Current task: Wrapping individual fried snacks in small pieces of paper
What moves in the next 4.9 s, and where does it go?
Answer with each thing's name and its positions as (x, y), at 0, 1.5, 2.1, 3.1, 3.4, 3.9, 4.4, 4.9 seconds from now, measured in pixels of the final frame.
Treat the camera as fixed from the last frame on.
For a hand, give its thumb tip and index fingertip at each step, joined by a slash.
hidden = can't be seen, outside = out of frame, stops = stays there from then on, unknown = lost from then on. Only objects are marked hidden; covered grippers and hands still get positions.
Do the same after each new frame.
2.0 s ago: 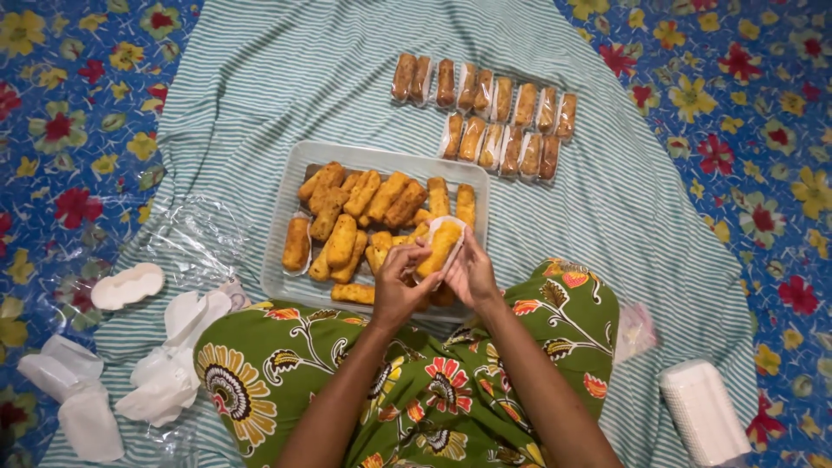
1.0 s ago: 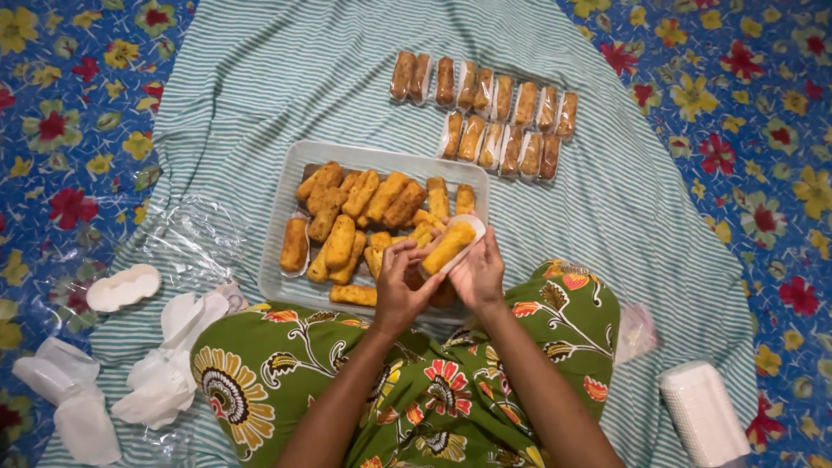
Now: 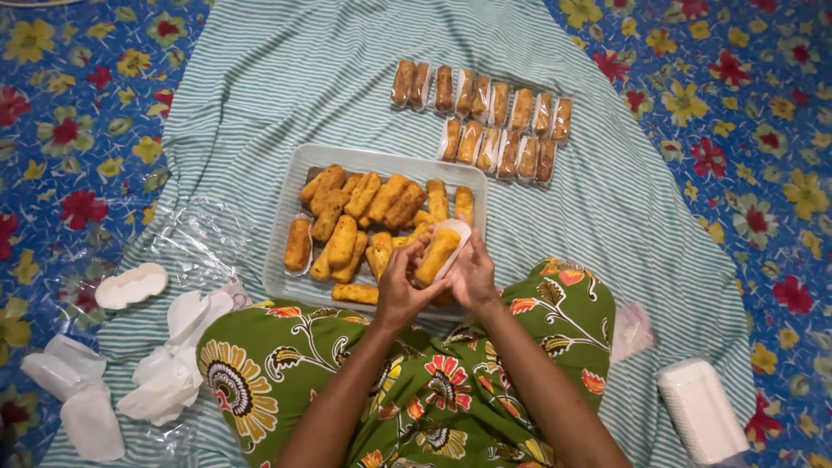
yellow fried snack in white paper liner: (439, 255) (434, 253) (437, 254) (429, 282) (427, 289) (443, 261) (431, 257) (386, 211)
clear plastic wrapper bag: hidden hidden (183, 228) (556, 225) (536, 235) (531, 230) stops
spare clear plastic bags: (198, 242) (198, 242) (179, 228) (559, 225) (539, 235) (531, 230) stops
left hand: (450, 282)/(422, 244) (238, 270)/(200, 245) (186, 252)/(191, 246) (523, 232)/(536, 227) (505, 244)/(528, 220) (457, 293)/(426, 233) (437, 278)/(418, 239) (392, 220)/(375, 202)
right hand: (478, 229)/(452, 215) (483, 223)/(434, 222) (483, 226)/(440, 225) (420, 285)/(421, 273) (455, 252)/(436, 245) (469, 229)/(435, 228) (459, 233)/(420, 238) (462, 205)/(458, 190)

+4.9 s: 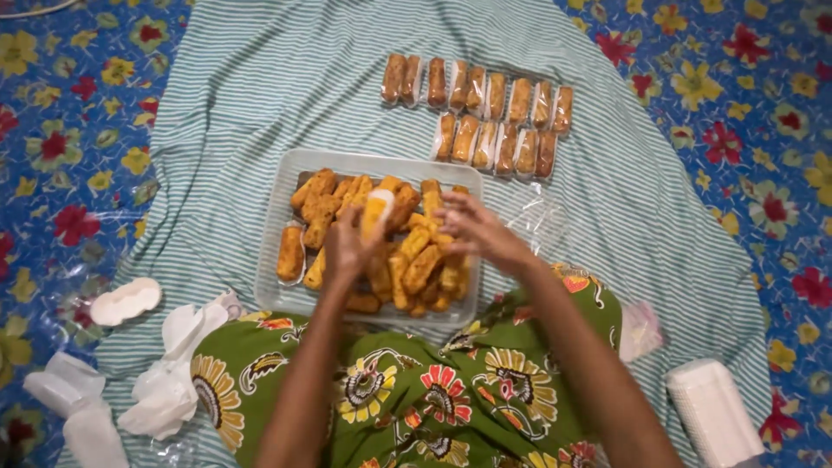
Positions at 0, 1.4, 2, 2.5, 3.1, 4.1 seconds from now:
yellow fried snack in white paper liner: (374, 216) (358, 196) (356, 204) stops
clear plastic wrapper bag: (530, 224) (545, 212) (432, 252) (412, 304) (412, 283) (419, 285)
spare clear plastic bags: (530, 224) (545, 211) (432, 252) (411, 304) (407, 285) (402, 294)
left hand: (381, 226)/(363, 207) (365, 212)/(344, 187) (359, 250)/(365, 243) (398, 280)/(399, 262) (390, 255)/(392, 247) (387, 265)/(359, 228)
right hand: (449, 212)/(446, 194) (587, 209)/(592, 215) (493, 235)/(500, 235) (441, 268)/(441, 260) (448, 244)/(448, 240) (451, 249)/(456, 244)

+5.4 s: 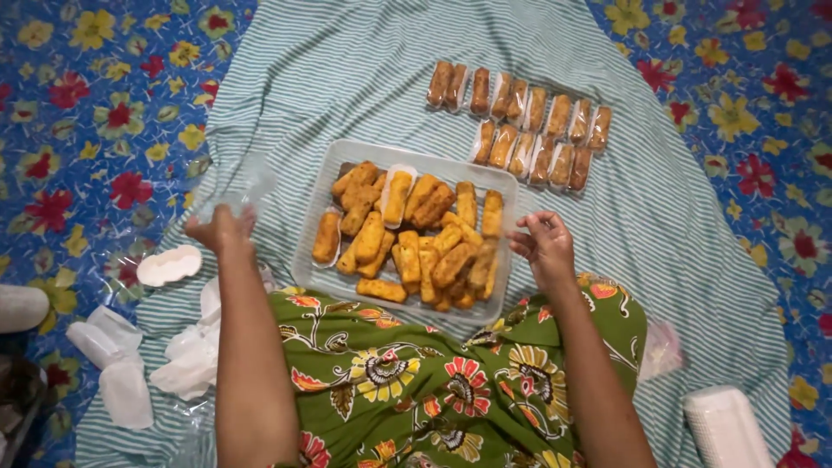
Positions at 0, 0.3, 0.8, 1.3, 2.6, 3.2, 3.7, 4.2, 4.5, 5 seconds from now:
clear plastic wrapper bag: (478, 250) (482, 245) (473, 247) (465, 236) (465, 289) (459, 291) (458, 283) (455, 278) (457, 278) (457, 285)
spare clear plastic bags: (238, 189) (251, 206) (244, 212) stops
left hand: (226, 207)/(192, 213) (237, 206)/(190, 219) (426, 254)/(426, 230) (444, 251)/(442, 247) (442, 257)/(436, 232) (438, 263)/(437, 265) (435, 254)/(436, 258) (434, 252)/(437, 242) (438, 258)/(436, 248) (437, 267)/(431, 258)
right hand: (530, 216)/(534, 218) (538, 213)/(540, 215) (528, 212)/(529, 213) (507, 213)/(504, 209) (450, 262)/(459, 270) (449, 268)/(452, 275) (448, 264)/(455, 273) (448, 256)/(456, 264) (444, 261)/(452, 262) (447, 268)/(449, 267)

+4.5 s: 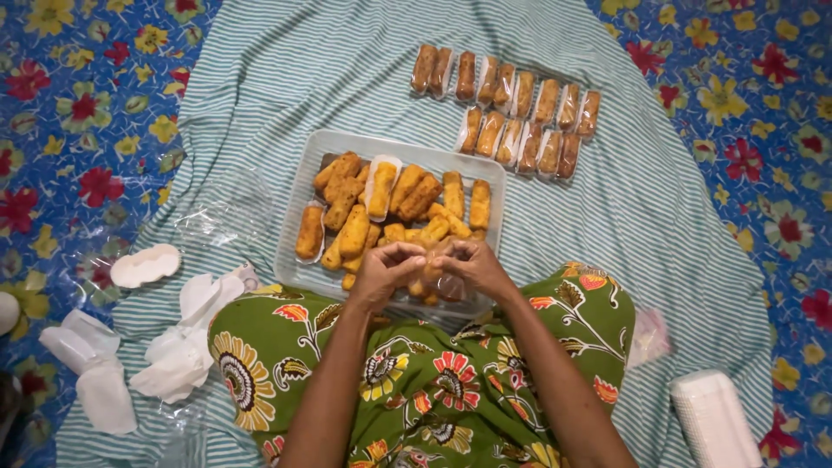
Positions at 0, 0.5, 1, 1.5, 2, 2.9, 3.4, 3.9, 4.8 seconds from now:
clear plastic wrapper bag: (445, 281) (445, 287) (430, 265) (458, 255) (478, 238) (474, 238) (474, 241) (474, 245) (488, 235)
left hand: (424, 261)/(423, 249) (424, 270)/(418, 260) (393, 248)/(382, 242) (415, 252)/(397, 256) (448, 262)/(440, 242) (452, 267)/(447, 263) (453, 271)/(443, 274) (454, 272)/(448, 271) (397, 208)/(365, 190)
right hand: (431, 263)/(439, 264) (435, 271)/(436, 269) (471, 241)/(469, 230) (431, 289)/(453, 217) (478, 225)/(460, 206) (490, 221)/(476, 208) (483, 226)/(467, 224) (466, 236)/(468, 231) (494, 216)/(489, 223)

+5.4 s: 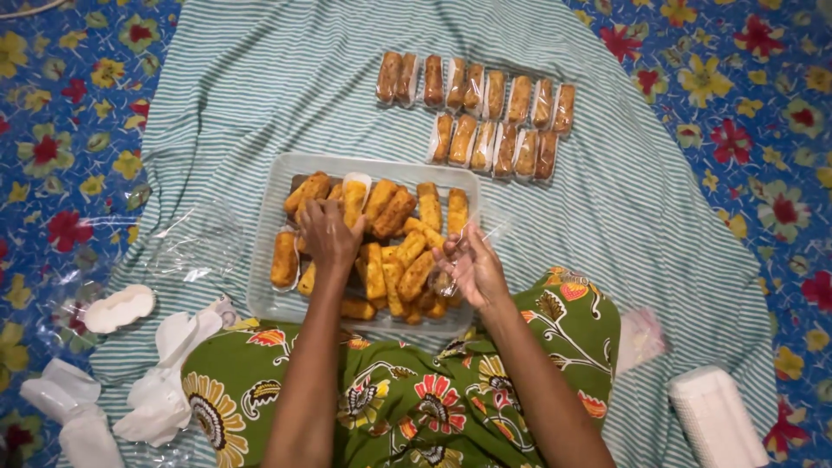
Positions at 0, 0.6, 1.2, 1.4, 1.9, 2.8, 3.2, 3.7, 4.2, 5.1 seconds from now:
yellow fried snack in white paper liner: (354, 202) (354, 220) (431, 315) (436, 310) (443, 295) (443, 274) (439, 269) (439, 277) (446, 278) (454, 254)
clear plastic wrapper bag: (465, 251) (468, 258) (479, 252) (482, 252) (488, 243) (470, 238) (468, 237) (464, 246) (480, 243) (470, 240)
left hand: (366, 220)/(333, 206) (361, 234)/(344, 227) (434, 342)/(421, 316) (444, 336)/(430, 314) (446, 316)/(435, 295) (445, 297)/(435, 275) (438, 291)/(430, 270) (435, 300)/(427, 280) (447, 320)/(427, 288) (438, 296)/(429, 274)
right hand: (472, 226)/(468, 231) (479, 225)/(475, 229) (479, 230)/(476, 235) (479, 231)/(476, 240) (474, 235)/(466, 231) (446, 254)/(439, 239) (435, 260)/(426, 252) (468, 243)/(443, 230) (463, 247)/(452, 239) (450, 253)/(441, 242)

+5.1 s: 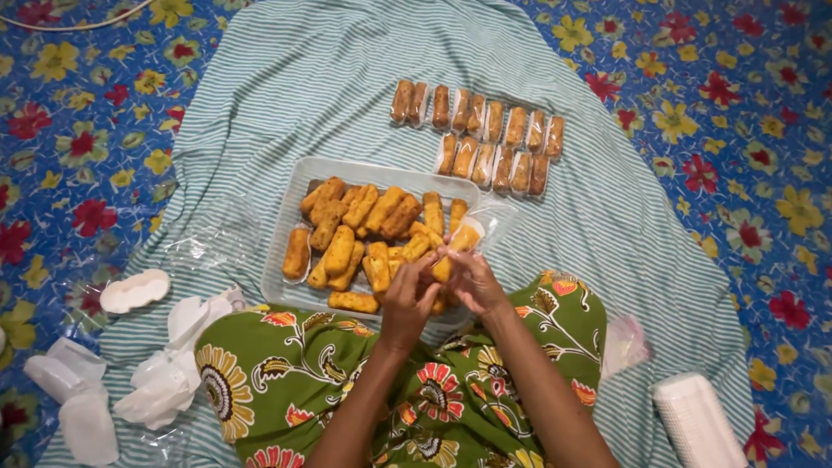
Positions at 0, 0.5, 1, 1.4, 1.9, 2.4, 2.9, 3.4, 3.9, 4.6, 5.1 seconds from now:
yellow fried snack in white paper liner: (455, 250) (449, 238) (443, 242) (430, 249) (429, 258) (431, 254) (430, 248) (433, 247) (418, 261) (416, 276) (405, 269)
clear plastic wrapper bag: (471, 235) (453, 229) (447, 234) (434, 244) (430, 257) (432, 260) (429, 258) (432, 257) (418, 263) (416, 276) (405, 269)
left hand: (440, 282)/(434, 259) (431, 274)/(423, 247) (432, 280)/(426, 254) (427, 289)/(415, 263) (420, 298)/(412, 277) (416, 290)/(411, 283) (414, 283)/(402, 292) (427, 286)/(411, 290) (396, 263)/(389, 240) (410, 262)/(411, 255) (391, 253)/(391, 255)
right hand: (451, 249)/(443, 240) (424, 256)/(425, 250) (429, 259)/(425, 240) (463, 226)/(430, 211) (437, 230)/(430, 216) (423, 246)/(422, 232) (414, 260)/(417, 249) (417, 259)/(424, 251) (416, 287)/(410, 271) (418, 296)/(408, 284) (416, 275)/(413, 263)

